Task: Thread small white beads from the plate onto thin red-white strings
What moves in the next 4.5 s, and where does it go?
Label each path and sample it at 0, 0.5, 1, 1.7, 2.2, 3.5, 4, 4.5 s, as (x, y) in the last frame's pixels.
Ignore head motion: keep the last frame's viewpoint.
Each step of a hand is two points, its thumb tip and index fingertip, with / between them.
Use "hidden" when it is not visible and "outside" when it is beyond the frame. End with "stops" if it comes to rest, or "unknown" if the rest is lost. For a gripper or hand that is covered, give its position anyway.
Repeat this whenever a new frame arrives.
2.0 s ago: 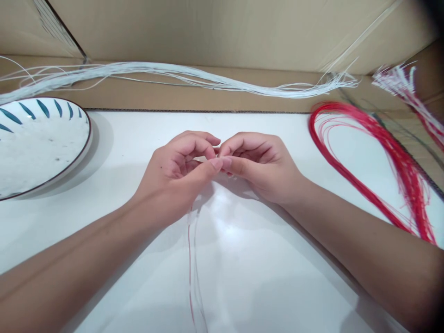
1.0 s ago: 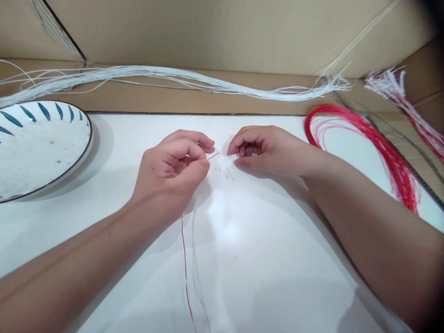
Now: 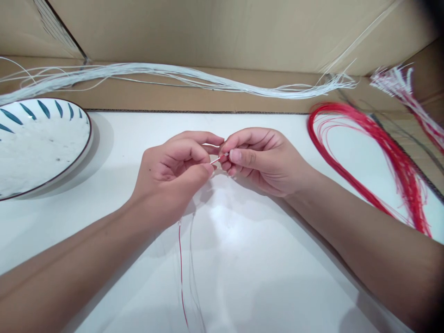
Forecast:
thin red and white string pair: (180, 231) (180, 232) (181, 232) (183, 230) (182, 230) (210, 223) (190, 226) (188, 229)
small white bead: (228, 155) (226, 156) (225, 156) (221, 160) (219, 160) hidden hidden hidden
left hand: (211, 168)/(215, 179) (211, 167)/(214, 181) (213, 168)/(216, 180) (214, 168)/(217, 181) (213, 167)/(218, 179) (225, 170)/(225, 168) (211, 160)/(214, 171) (207, 159)/(211, 172)
right hand: (227, 157)/(227, 153) (226, 159)/(229, 153) (224, 159)/(228, 155) (220, 161)/(224, 157) (218, 163)/(219, 151) (223, 153)/(229, 164) (232, 157)/(234, 158) (232, 162)/(231, 163)

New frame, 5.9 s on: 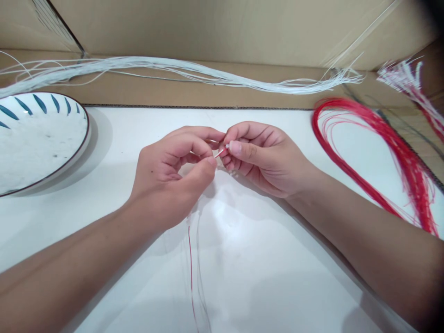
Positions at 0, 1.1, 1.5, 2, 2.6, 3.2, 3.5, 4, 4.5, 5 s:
thin red and white string pair: (189, 229) (192, 226) (192, 226) (191, 227) (203, 222) (197, 223) (192, 223) (191, 229) stops
small white bead: (228, 146) (223, 150) (223, 151) (220, 158) hidden hidden hidden hidden hidden hidden
small white bead: hidden hidden hidden hidden hidden (216, 164) (235, 143) (228, 146) stops
left hand: (216, 159)/(219, 173) (217, 159)/(220, 171) (217, 160)/(219, 172) (222, 163)/(220, 174) (225, 164)/(223, 170) (215, 154)/(215, 166) (210, 154)/(211, 166) (214, 159)/(213, 173) stops
right hand: (226, 145)/(229, 145) (223, 153)/(226, 148) (223, 154)/(226, 149) (220, 163)/(224, 156) (226, 144)/(229, 151) (224, 165)/(219, 168) (228, 145)/(236, 147) (228, 144)/(228, 145) stops

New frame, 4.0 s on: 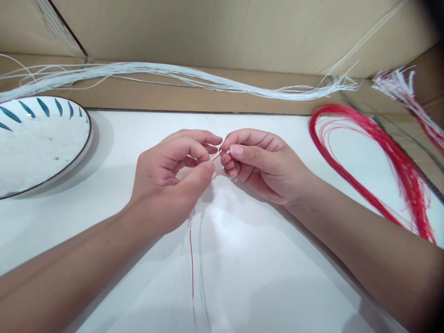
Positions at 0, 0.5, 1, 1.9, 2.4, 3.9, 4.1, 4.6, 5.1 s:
small white bead: (228, 152) (227, 150) (227, 150) (223, 156) (224, 156) (222, 159) stops
right hand: (228, 149)/(228, 150) (228, 148)/(228, 148) (227, 148)/(227, 148) (220, 157)/(225, 148) (221, 156)/(224, 147) (219, 161)/(226, 153) (218, 162)/(225, 153) (217, 164)/(225, 156) (217, 164)/(224, 159)

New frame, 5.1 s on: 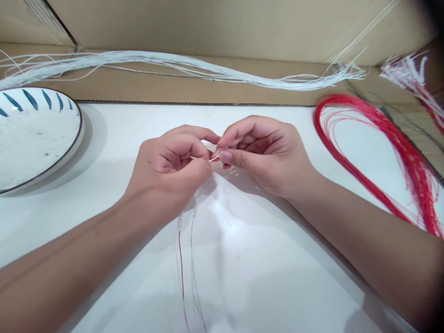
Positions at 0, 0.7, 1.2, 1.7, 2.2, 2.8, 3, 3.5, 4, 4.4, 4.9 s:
thin red and white string pair: (180, 231) (195, 229) (204, 224) (196, 221) (191, 219) (187, 225) (185, 225) (185, 228) stops
small white bead: hidden hidden hidden hidden (219, 163) (226, 143) (228, 140) (229, 141) (227, 144) stops
left hand: (206, 164)/(215, 176) (215, 154)/(217, 169) (218, 170)/(228, 163) (217, 152)/(217, 164) (213, 151)/(213, 163) (210, 152)/(213, 166) (208, 154)/(213, 168) (210, 159)/(215, 168) (213, 160)/(214, 173) stops
right hand: (214, 157)/(223, 152) (218, 146)/(223, 149) (222, 139)/(231, 149) (220, 145)/(226, 151) (224, 164)/(221, 161) (221, 147)/(230, 143) (227, 144)/(231, 136) (228, 143)/(231, 137) (226, 149)/(230, 141) (225, 149)/(229, 142) (222, 149)/(229, 141)

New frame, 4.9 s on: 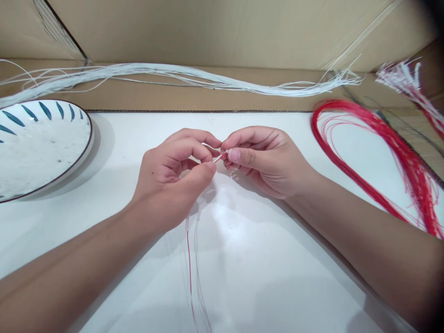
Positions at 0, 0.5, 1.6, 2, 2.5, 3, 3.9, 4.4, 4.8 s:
thin red and white string pair: (188, 233) (187, 232) (191, 232) (191, 233) (189, 233) (190, 232) (197, 230) (205, 228) (208, 227)
small white bead: (227, 152) (222, 154) (223, 156) (224, 156) (223, 157) (223, 158) (219, 161) hidden hidden
left hand: (216, 164)/(216, 178) (217, 164)/(216, 177) (218, 167)/(218, 178) (217, 166)/(217, 179) (214, 167)/(218, 177) (215, 168)/(218, 179) (220, 165)/(220, 178) (228, 163)/(223, 170) (221, 172)/(227, 171)
right hand: (223, 155)/(229, 148) (221, 158)/(225, 151) (222, 158)/(226, 143) (223, 156)/(229, 144) (224, 158)/(227, 145) (223, 159)/(227, 145) (220, 156)/(226, 159) (219, 159)/(230, 165) (219, 150)/(230, 157)

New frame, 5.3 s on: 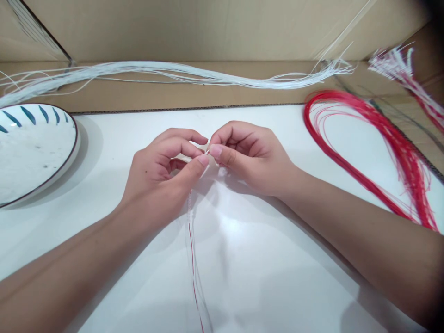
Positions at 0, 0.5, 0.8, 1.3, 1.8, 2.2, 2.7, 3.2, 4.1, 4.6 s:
thin red and white string pair: (189, 225) (189, 227) (184, 229) (183, 230) (176, 233) (176, 233) (177, 233) (179, 231) (185, 231) (181, 233)
small white bead: hidden hidden (227, 164) (221, 143) (214, 152) (211, 153) (208, 158) (207, 157) (207, 158) (210, 164)
left hand: (208, 158)/(208, 169) (211, 157)/(207, 167) (208, 159)/(206, 170) (210, 160)/(208, 169) (208, 163)/(206, 175) (208, 163)/(206, 175) (209, 163)/(206, 176) (210, 162)/(204, 177) (212, 161)/(208, 175) (214, 165)/(211, 177)
right hand: (203, 155)/(215, 157) (220, 148)/(221, 149) (236, 166)/(225, 164) (221, 145)/(226, 143) (213, 151)/(214, 150) (212, 152)/(213, 151) (206, 164)/(208, 156) (205, 163)/(209, 153) (205, 166)/(208, 155) (209, 162)/(218, 170)

